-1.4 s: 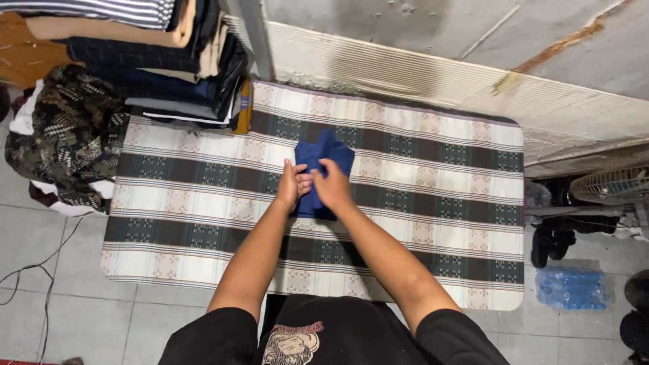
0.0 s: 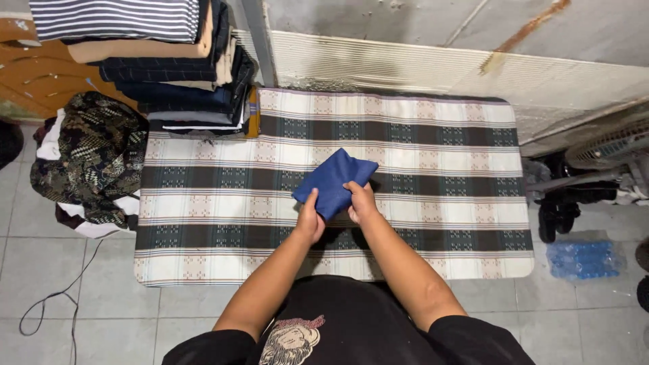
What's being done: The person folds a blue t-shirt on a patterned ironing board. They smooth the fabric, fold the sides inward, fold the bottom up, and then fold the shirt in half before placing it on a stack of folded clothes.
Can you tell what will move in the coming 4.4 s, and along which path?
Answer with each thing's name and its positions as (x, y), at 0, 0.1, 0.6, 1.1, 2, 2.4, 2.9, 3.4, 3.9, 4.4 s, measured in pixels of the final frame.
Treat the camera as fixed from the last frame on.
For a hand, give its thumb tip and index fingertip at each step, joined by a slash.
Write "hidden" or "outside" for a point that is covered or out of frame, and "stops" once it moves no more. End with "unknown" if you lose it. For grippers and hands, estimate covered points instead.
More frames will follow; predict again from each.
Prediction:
blue folded t-shirt: (335, 182) (343, 185) (362, 233) (369, 235) (351, 277) (263, 287) (225, 274) (198, 244) (171, 240) (203, 204)
left hand: (317, 184)/(319, 182) (328, 188)/(320, 187) (341, 235)/(333, 226) (356, 233)/(344, 232) (320, 271)/(320, 263) (216, 285)/(221, 274) (187, 256)/(193, 261) (167, 229)/(172, 224) (132, 217)/(141, 209) (172, 178)/(176, 175)
right hand: (341, 183)/(351, 175) (350, 186)/(361, 179) (389, 241)/(389, 245) (379, 232)/(390, 227) (369, 250)/(369, 243) (283, 253)/(289, 248) (237, 252)/(246, 248) (205, 223)/(217, 221) (195, 226)/(212, 220) (234, 188)/(242, 193)

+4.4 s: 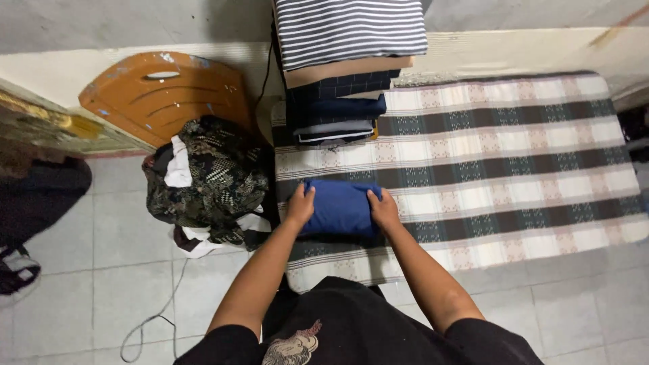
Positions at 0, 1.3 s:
blue folded t-shirt: (340, 208) (330, 166)
left hand: (313, 186)/(304, 184) (327, 173)/(311, 153)
right hand: (369, 188)/(371, 192) (342, 163)/(349, 144)

